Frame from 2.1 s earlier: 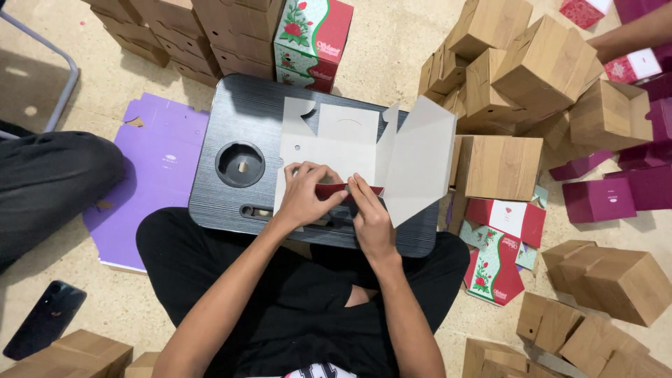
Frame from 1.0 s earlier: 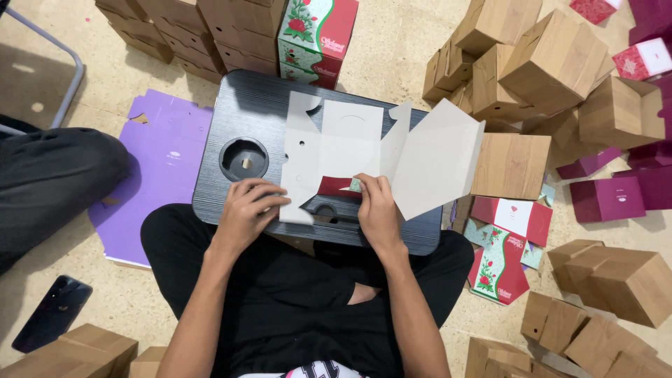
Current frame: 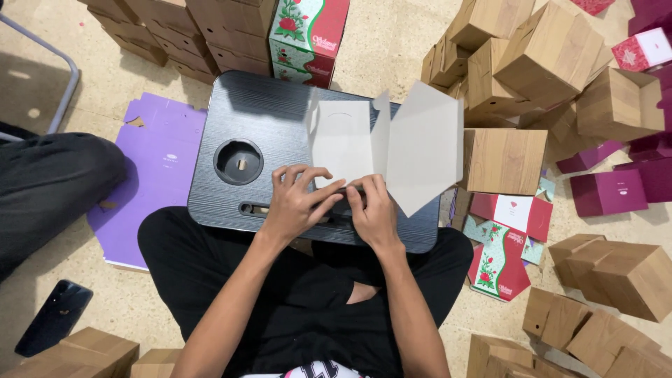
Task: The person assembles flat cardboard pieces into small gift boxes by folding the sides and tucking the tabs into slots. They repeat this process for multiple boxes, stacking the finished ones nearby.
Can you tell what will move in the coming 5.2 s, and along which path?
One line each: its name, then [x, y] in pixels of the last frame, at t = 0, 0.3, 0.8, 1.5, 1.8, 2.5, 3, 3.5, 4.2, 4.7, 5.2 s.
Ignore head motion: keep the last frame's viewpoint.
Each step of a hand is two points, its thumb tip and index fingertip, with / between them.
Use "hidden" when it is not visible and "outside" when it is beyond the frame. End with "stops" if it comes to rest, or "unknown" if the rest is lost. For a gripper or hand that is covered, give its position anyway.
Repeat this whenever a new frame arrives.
red and green floral gift box: [362, 147] [349, 131] [370, 152] [373, 153] [371, 156] [368, 143] [371, 142] [367, 138] [373, 149] [348, 155] [347, 155]
left hand: [341, 195]/[341, 185] [325, 198]/[326, 194] [352, 216]/[355, 209] [385, 237]/[401, 189] [373, 225]/[395, 189] [383, 176]/[379, 177] [383, 172]/[380, 173] [386, 175]/[380, 173] [319, 229]/[338, 207] [329, 195]/[323, 205] [337, 188]/[344, 179]
right hand: [350, 186]/[350, 191] [367, 177]/[366, 177] [367, 219]/[368, 210] [409, 218]/[422, 233] [406, 226]/[415, 227] [431, 210]/[412, 210] [421, 179]/[422, 173] [412, 177]/[397, 167] [389, 176]/[391, 187] [371, 187]/[376, 202] [365, 187]/[367, 201]

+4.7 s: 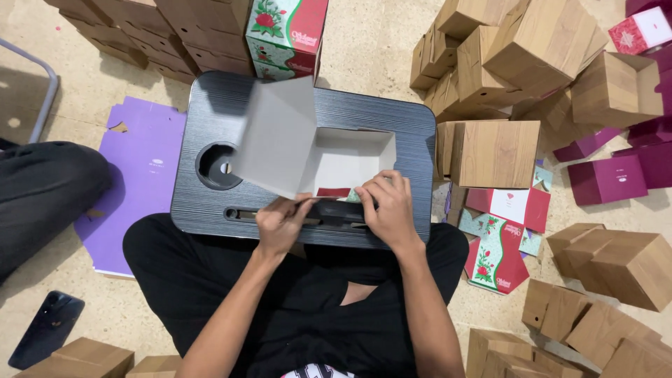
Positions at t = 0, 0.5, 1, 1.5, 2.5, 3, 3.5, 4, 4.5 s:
red and green floral gift box: [331, 155] [329, 156] [335, 136] [345, 139] [345, 144] [341, 151] [343, 163] [350, 161] [345, 165]
left hand: [313, 198]/[307, 208] [320, 191]/[326, 181] [314, 173]/[312, 144] [304, 147]/[293, 108] [304, 153]/[297, 111] [289, 166]/[310, 122] [286, 171]/[308, 140] [314, 162]/[306, 141] [313, 177]/[308, 145]
right hand: [356, 187]/[363, 203] [349, 188]/[353, 202] [339, 207]/[331, 176] [384, 156]/[396, 134] [392, 160]/[405, 130] [408, 176]/[387, 142] [409, 170]/[392, 151] [381, 169]/[386, 139] [383, 186]/[380, 148]

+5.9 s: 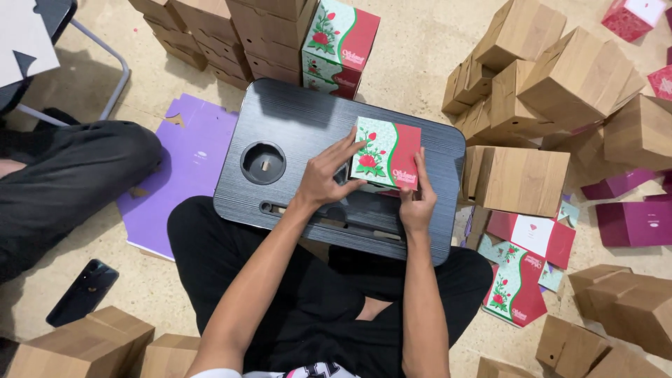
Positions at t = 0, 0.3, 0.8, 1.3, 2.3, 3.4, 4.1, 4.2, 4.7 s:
red and green floral gift box: [385, 155] [385, 150] [388, 141] [388, 141] [388, 145] [389, 141] stops
left hand: [372, 184]/[369, 144] [367, 178]/[366, 140] [368, 169]/[372, 138] [364, 164]/[372, 137] [376, 177]/[370, 134] [369, 166]/[368, 135] [363, 165]/[373, 135] stops
right hand: [400, 190]/[416, 154] [395, 185]/[410, 159] [399, 172]/[415, 153] [402, 173]/[417, 153] [392, 183]/[413, 165] [415, 175]/[426, 158] [413, 173]/[419, 166] stops

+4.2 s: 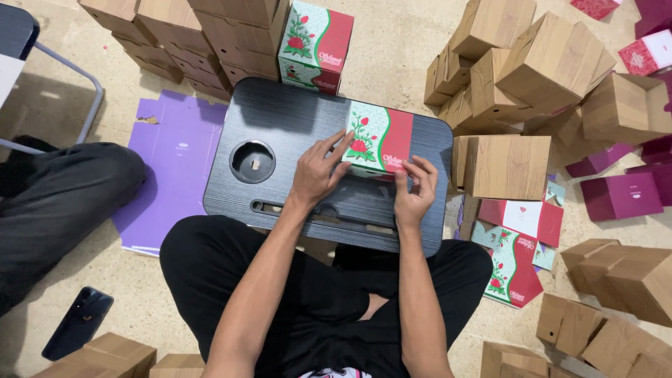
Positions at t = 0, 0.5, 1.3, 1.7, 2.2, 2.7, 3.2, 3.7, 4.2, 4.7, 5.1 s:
red and green floral gift box: [378, 141] [377, 139] [377, 135] [378, 134] [391, 67] [331, 8] [328, 9] [323, 18] stops
left hand: [351, 161]/[356, 133] [352, 161]/[352, 148] [347, 151]/[347, 118] [343, 161]/[348, 117] [320, 128]/[337, 121] [323, 131]/[337, 144] [322, 128]/[337, 141] stops
right hand: [397, 170]/[405, 161] [396, 170]/[405, 162] [403, 160]/[410, 138] [399, 155]/[418, 124] [428, 92]/[432, 63] [358, 18]/[369, 9] [359, 27]/[360, 23] [347, 37]/[359, 31] [347, 29]/[374, 13] [309, 45]/[321, 23] [303, 58]/[339, 15]

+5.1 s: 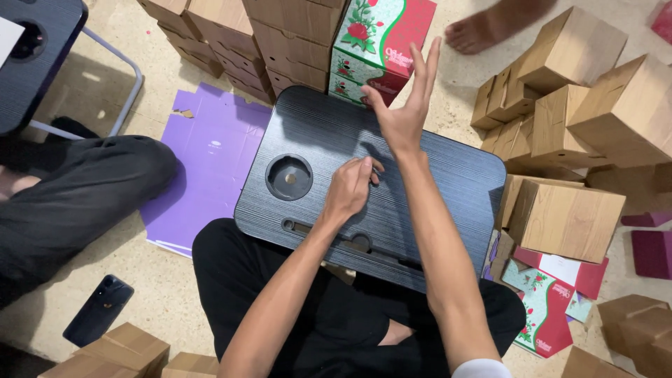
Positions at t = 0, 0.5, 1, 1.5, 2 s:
flat red and green floral box blank: [549, 294] [549, 294] [549, 294] [549, 294] [585, 289]
left hand: [368, 158]/[383, 174] [369, 158]/[385, 173] [367, 160]/[381, 174] [392, 167]/[401, 181] [397, 169]/[398, 184]
right hand: [362, 83]/[413, 44] [436, 199]/[429, 194] [567, 318]/[566, 313] [552, 329]/[545, 338] [543, 325]/[563, 348]

